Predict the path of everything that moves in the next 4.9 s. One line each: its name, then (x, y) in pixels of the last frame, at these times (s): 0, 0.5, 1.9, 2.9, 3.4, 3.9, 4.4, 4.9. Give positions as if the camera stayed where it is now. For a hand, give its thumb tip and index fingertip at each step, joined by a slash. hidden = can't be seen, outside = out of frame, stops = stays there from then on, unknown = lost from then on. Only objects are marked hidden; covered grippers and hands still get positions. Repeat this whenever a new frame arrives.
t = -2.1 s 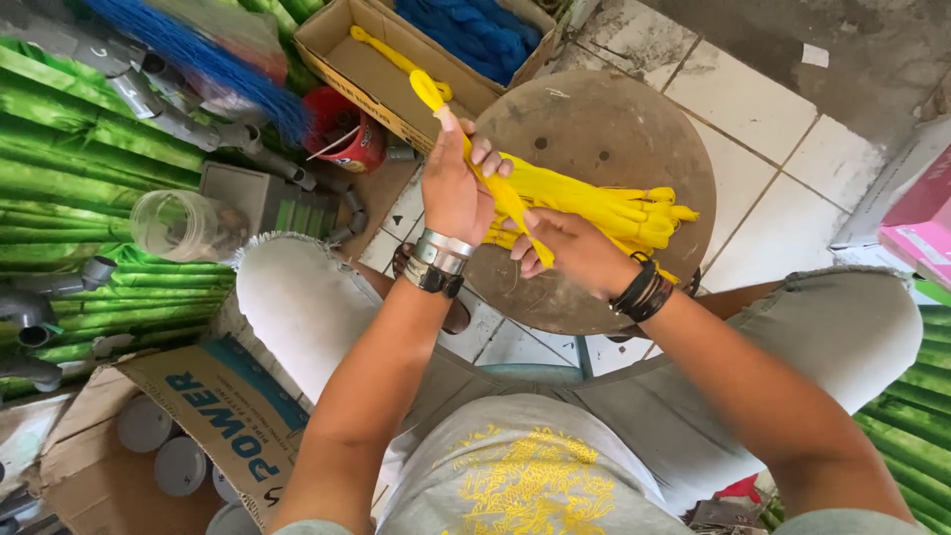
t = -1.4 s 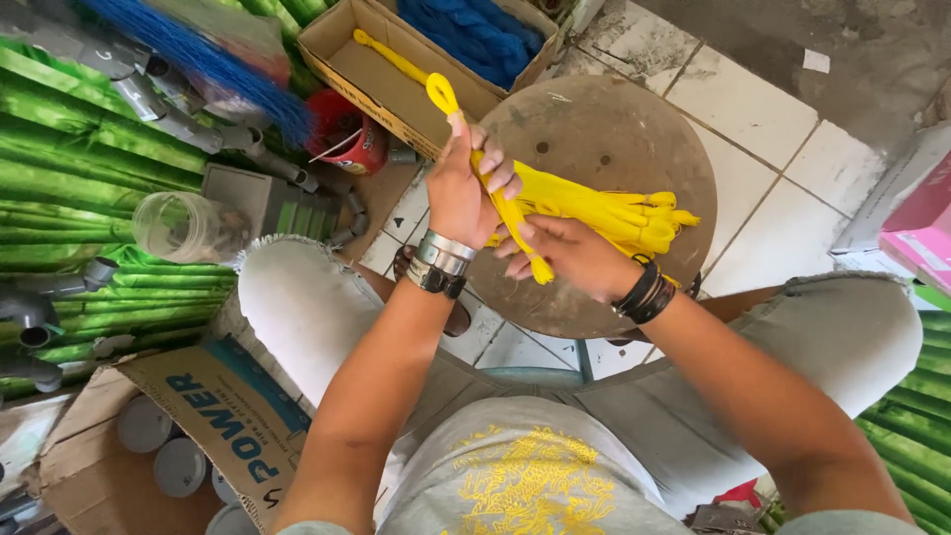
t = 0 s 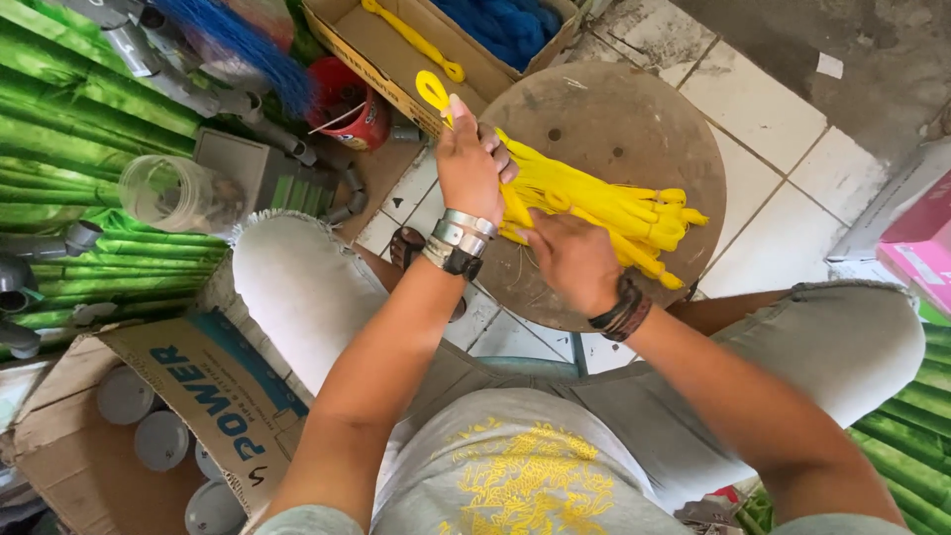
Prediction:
yellow knotted net bundle: (487, 166) (555, 237) (524, 153) (480, 134) (447, 72) (430, 42) (425, 55) (421, 60)
left hand: (456, 107)/(476, 135) (576, 199)/(574, 224) (516, 115)/(520, 112) (456, 102)/(473, 100) (414, 27)/(431, 30) (410, 3)/(421, 9) (392, 12)/(405, 41) (404, 37)/(400, 51)
right hand: (525, 234)/(529, 212) (567, 190)/(542, 169) (541, 209)/(540, 190) (520, 192)/(523, 166) (490, 133)/(495, 122) (466, 92)/(473, 82) (475, 120)/(486, 113) (472, 99)/(480, 106)

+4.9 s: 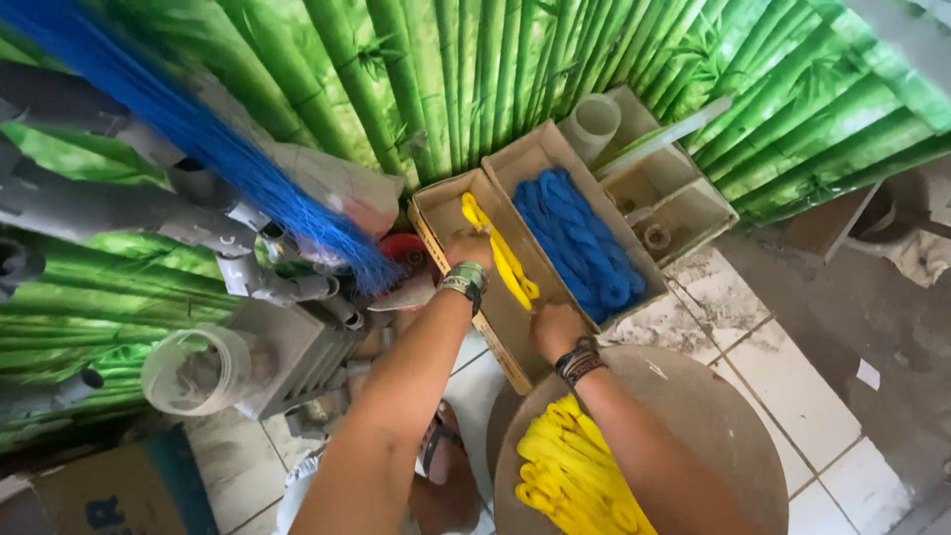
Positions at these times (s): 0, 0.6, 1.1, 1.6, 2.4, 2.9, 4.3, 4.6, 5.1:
yellow knotted net bundle: (499, 262) (488, 249) (485, 256) (485, 250) (489, 245) (498, 248) (503, 248) (503, 249) (489, 252)
left hand: (490, 234)/(480, 240) (481, 227)/(479, 235) (474, 236)/(473, 245) (471, 232)/(474, 239) (472, 231)/(474, 240) (481, 210)/(468, 212) (502, 211)/(481, 201) (495, 212)/(467, 203) (481, 213)/(458, 207)
right hand: (539, 320)/(544, 328) (523, 300)/(529, 305) (524, 304)/(525, 312) (525, 296)/(524, 296) (527, 283)/(539, 261) (525, 288)/(538, 258) (522, 299)/(528, 269) (526, 292)/(532, 265) (529, 279)/(529, 268)

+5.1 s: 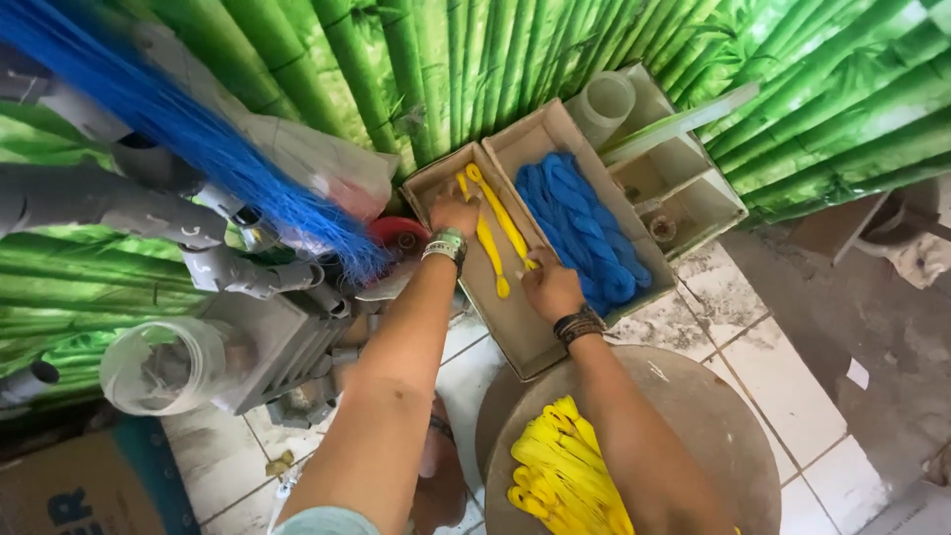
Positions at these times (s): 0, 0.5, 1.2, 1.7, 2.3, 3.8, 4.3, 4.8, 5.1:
yellow knotted net bundle: hidden hidden hidden hidden hidden outside outside outside (618, 530)
left hand: (479, 196)/(454, 188) (491, 218)/(465, 209) (481, 215)/(465, 204) (512, 227)/(501, 211) (621, 436)/(639, 418) outside/(647, 512) (658, 534)/outside (608, 449)/(617, 448) (582, 431)/(599, 449)
right hand: (528, 270)/(528, 257) (524, 279)/(528, 274) (513, 288)/(516, 282) (536, 303)/(537, 293) (600, 495)/(607, 467) outside outside outside outside

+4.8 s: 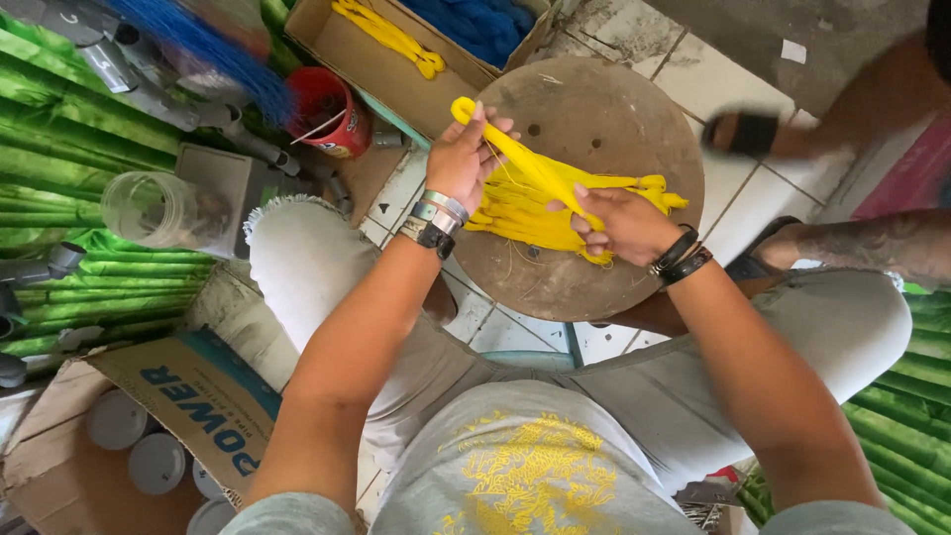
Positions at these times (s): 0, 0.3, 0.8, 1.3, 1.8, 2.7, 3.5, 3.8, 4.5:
yellow knotted net bundle: (535, 169) (517, 176) (505, 169) (508, 169) (503, 162) (507, 161) (553, 187) (497, 130) (383, 58)
left hand: (477, 108)/(493, 113) (455, 106)/(474, 114) (441, 98)/(457, 119) (433, 108)/(457, 99) (433, 99)/(463, 93) (464, 86)/(495, 89) (560, 300)/(574, 266) (528, 243)/(534, 208) (379, 42)/(386, 64)
right hand: (574, 186)/(561, 214) (554, 207)/(540, 210) (539, 211)/(547, 186) (546, 207)/(552, 180) (547, 208)/(552, 182) (532, 221)/(538, 204) (574, 128)/(557, 89) (489, 124)/(493, 72) (412, 81)/(398, 44)

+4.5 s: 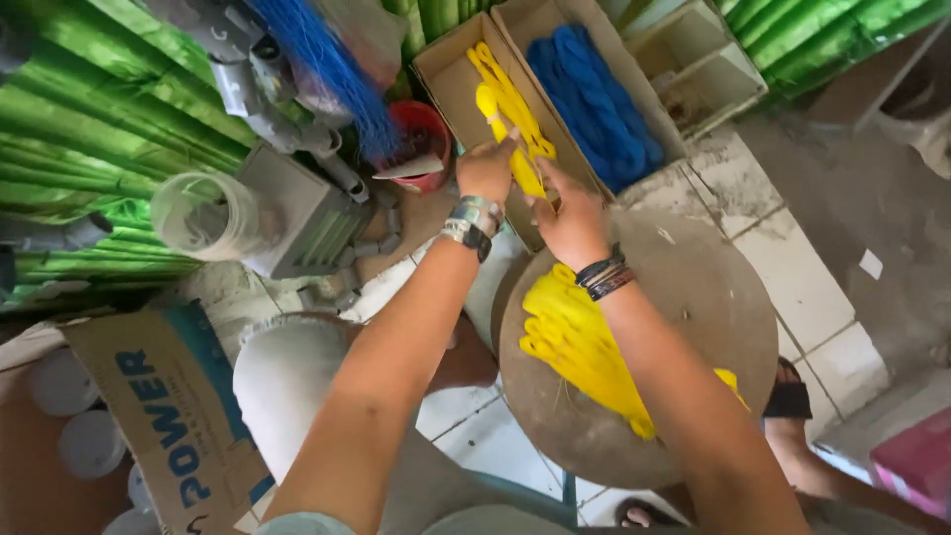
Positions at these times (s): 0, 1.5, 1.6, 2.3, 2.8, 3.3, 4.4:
yellow knotted net bundle: (516, 153) (492, 115) stops
yellow knotted net bundle: hidden hidden hidden (624, 340) (631, 346) (641, 357) (566, 314)
left hand: (516, 132)/(509, 148) (541, 143)/(544, 138) (571, 195)/(568, 174) (544, 285)/(531, 266) (551, 310)/(550, 272) (677, 422)/(703, 363) (633, 265)/(613, 306)
right hand: (540, 196)/(541, 156) (558, 197)/(557, 183) (575, 226)/(575, 213) (675, 403)/(688, 365) (689, 420)/(701, 378) (713, 406)/(730, 390) (538, 337)/(559, 363)

